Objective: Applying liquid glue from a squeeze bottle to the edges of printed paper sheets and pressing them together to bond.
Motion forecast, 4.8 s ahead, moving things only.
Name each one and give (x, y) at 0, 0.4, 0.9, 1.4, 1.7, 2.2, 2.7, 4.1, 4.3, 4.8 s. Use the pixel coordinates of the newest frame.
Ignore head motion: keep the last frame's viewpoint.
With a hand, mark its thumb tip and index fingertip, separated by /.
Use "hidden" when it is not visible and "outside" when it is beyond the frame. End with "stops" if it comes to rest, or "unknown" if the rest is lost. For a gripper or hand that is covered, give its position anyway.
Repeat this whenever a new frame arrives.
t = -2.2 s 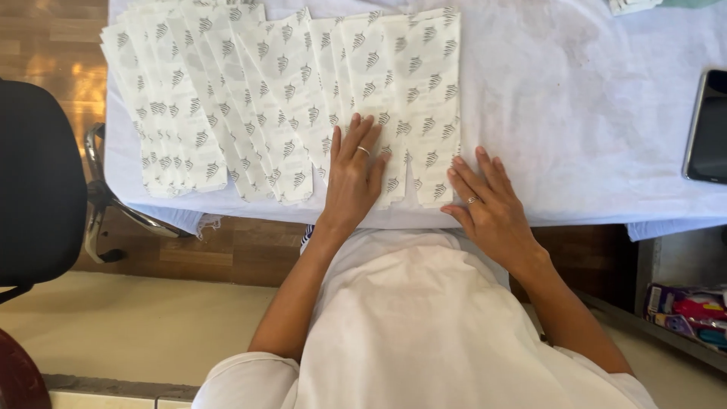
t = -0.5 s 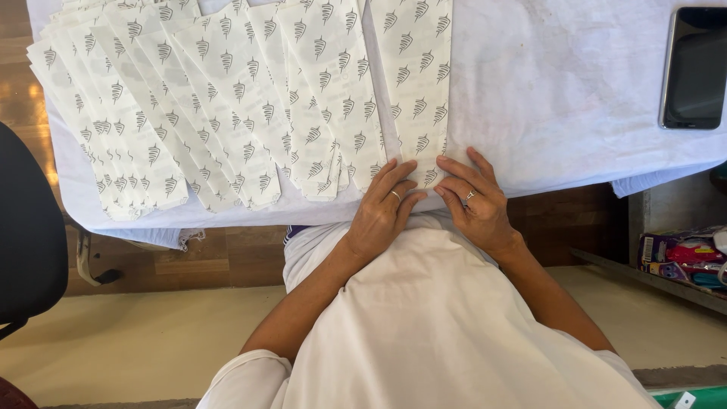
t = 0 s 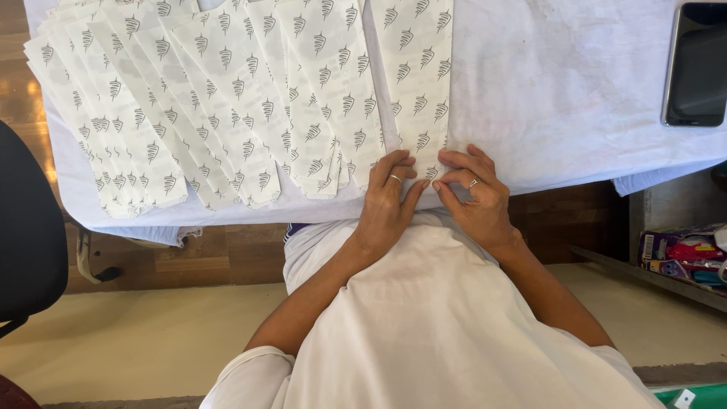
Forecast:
printed paper sheet: (417, 80) (417, 79) (417, 80) (421, 70) (510, 59) (600, 58) (603, 74) (610, 61) (627, 67) (617, 69)
printed paper sheet: (341, 83) (341, 83) (341, 83) (341, 83) (339, 62) (451, 60) (456, 72) (519, 66) (565, 66) (561, 70)
left hand: (424, 181)/(413, 179) (412, 178)/(412, 172) (411, 177)/(411, 172) (401, 179)/(416, 175) (366, 169)/(390, 135) (464, 158)/(482, 135) (455, 186)/(456, 168) (491, 166)/(509, 143) (520, 160)/(541, 140) (448, 137)/(464, 115)
right hand: (434, 181)/(441, 181) (436, 180)/(442, 180) (438, 179)/(442, 179) (420, 180)/(416, 160) (502, 166)/(503, 146) (584, 146)/(587, 122) (460, 184)/(461, 167) (587, 151)/(593, 131) (582, 151)/(594, 128) (544, 162)/(561, 133)

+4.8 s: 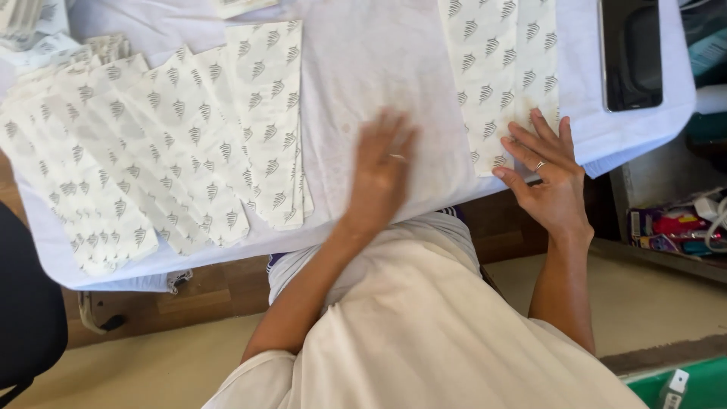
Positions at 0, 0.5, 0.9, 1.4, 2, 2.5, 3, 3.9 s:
printed paper sheet: (268, 108) (388, 92) (405, 97) (398, 101) (395, 101) (428, 86) (432, 83) (436, 93)
printed paper sheet: hidden (274, 124) (274, 124) (274, 124) (274, 124) (274, 124) (274, 124) (385, 91)
left hand: (399, 156)/(410, 133) (389, 156)/(389, 125) (405, 166)/(403, 155) (415, 203)/(412, 193) (410, 192)/(409, 187) (437, 180)/(452, 158) (431, 177)/(444, 153) (422, 146)/(414, 115)
right hand: (495, 166)/(505, 138) (485, 168)/(494, 141) (427, 200)/(424, 180) (425, 199)/(423, 192) (425, 191)/(428, 188) (482, 167)/(488, 137) (480, 168)/(482, 141) (448, 182)/(444, 159)

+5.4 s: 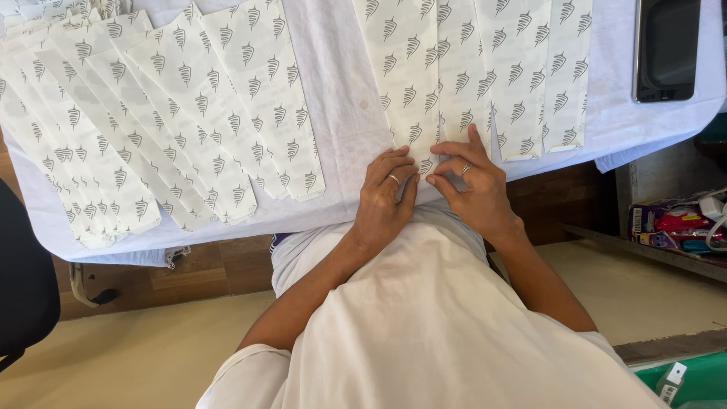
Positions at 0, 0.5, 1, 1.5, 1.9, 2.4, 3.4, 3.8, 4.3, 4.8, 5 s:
printed paper sheet: (404, 77) (405, 76) (409, 71) (421, 79) stops
printed paper sheet: (270, 93) (270, 93) (270, 93) (298, 84) (375, 81) (374, 85) (367, 91) stops
printed paper sheet: hidden hidden hidden (214, 103) (214, 103) (214, 103) (214, 103) (205, 108) (294, 99) (317, 90) (314, 94)
left hand: (419, 172)/(417, 168) (409, 171)/(424, 148) (416, 171)/(430, 145) (323, 149)/(324, 110) (391, 147)/(391, 112) (388, 197)/(382, 183) (387, 186)/(380, 177) (300, 169)/(282, 145) (366, 184)/(354, 154) (352, 188)/(360, 155) (354, 186)/(358, 152)
right hand: (427, 173)/(437, 172) (461, 164)/(453, 149) (463, 165)/(465, 137) (434, 172)/(427, 147) (434, 170)/(425, 146) (397, 197)/(400, 180) (396, 182)/(402, 181) (400, 184)/(394, 173) (399, 185)/(388, 169) stops

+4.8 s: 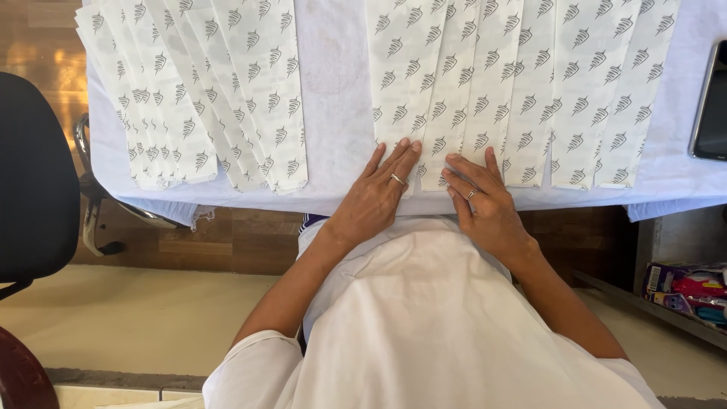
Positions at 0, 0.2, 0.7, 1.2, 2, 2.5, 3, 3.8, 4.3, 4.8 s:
printed paper sheet: (400, 82) (395, 85) (390, 91) stops
printed paper sheet: (270, 85) (270, 85) (270, 85) (270, 85) (332, 94) (336, 103) (332, 103) (334, 103) (333, 96) (333, 96)
printed paper sheet: hidden hidden hidden hidden (250, 104) (250, 104) (250, 104) (250, 104) (278, 92) (285, 110)
left hand: (406, 181)/(422, 151) (408, 180)/(421, 148) (395, 198)/(394, 189) (392, 186)/(393, 181) (382, 177)/(367, 147) (355, 198)/(355, 177) (355, 195)/(354, 176) (337, 186)/(348, 179) (313, 175)/(309, 148) (310, 199)/(302, 183)
right hand: (450, 188)/(443, 171) (449, 187)/(442, 171) (405, 199)/(405, 190) (405, 185)/(410, 186) (409, 191)/(389, 178) (410, 188)/(389, 176) (382, 192)/(369, 180) (366, 188)/(369, 187) (368, 187)/(357, 176) (358, 186)/(343, 175)

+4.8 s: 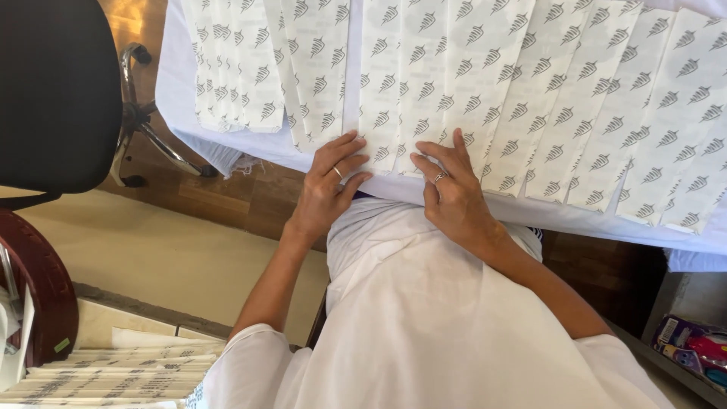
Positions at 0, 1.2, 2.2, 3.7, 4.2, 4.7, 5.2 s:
printed paper sheet: hidden hidden hidden (231, 29) (346, 52) (335, 65) (334, 71)
stack of printed paper sheets: (267, 62) (267, 62) (257, 43) (187, 70) stops
left hand: (373, 172)/(371, 154) (372, 157)/(374, 146) (310, 96)/(254, 66) (216, 20)/(220, 25) (328, 99)/(327, 93) (334, 162)/(328, 141) (326, 162)/(325, 153)
right hand: (423, 171)/(412, 156) (383, 164)/(388, 164) (385, 162)/(379, 152) (384, 161)/(379, 151) (384, 165)/(379, 153) (338, 166)/(338, 148) (334, 166)/(336, 160)

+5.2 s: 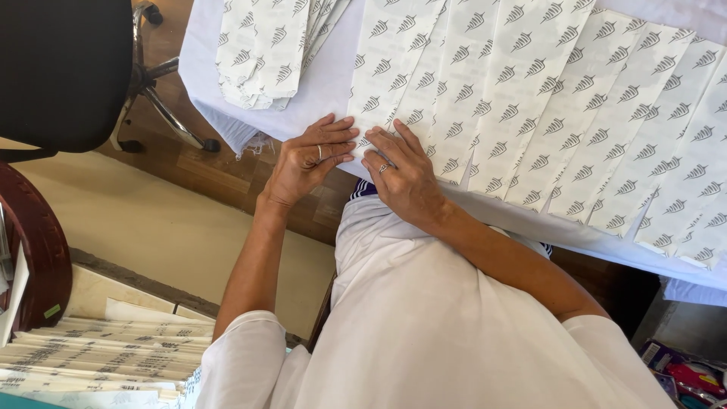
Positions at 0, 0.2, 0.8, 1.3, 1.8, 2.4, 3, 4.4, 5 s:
printed paper sheet: (276, 34) (276, 34) (276, 34) (269, 8) (256, 10) (348, 42) (335, 45) stops
left hand: (357, 156)/(357, 146) (356, 150)/(357, 145) (341, 141)/(355, 139) (289, 64)/(269, 54) (269, 56)/(267, 54) (336, 113)/(330, 112) (305, 139)/(310, 122) (307, 126)/(307, 128) (308, 123)/(308, 119)
right hand: (363, 160)/(366, 154) (364, 156)/(368, 153) (370, 153)/(373, 152) (372, 147)/(364, 141) (378, 144)/(366, 136) (374, 148)/(365, 135) (314, 148)/(318, 136) (323, 132)/(327, 134) (328, 133)/(330, 135)

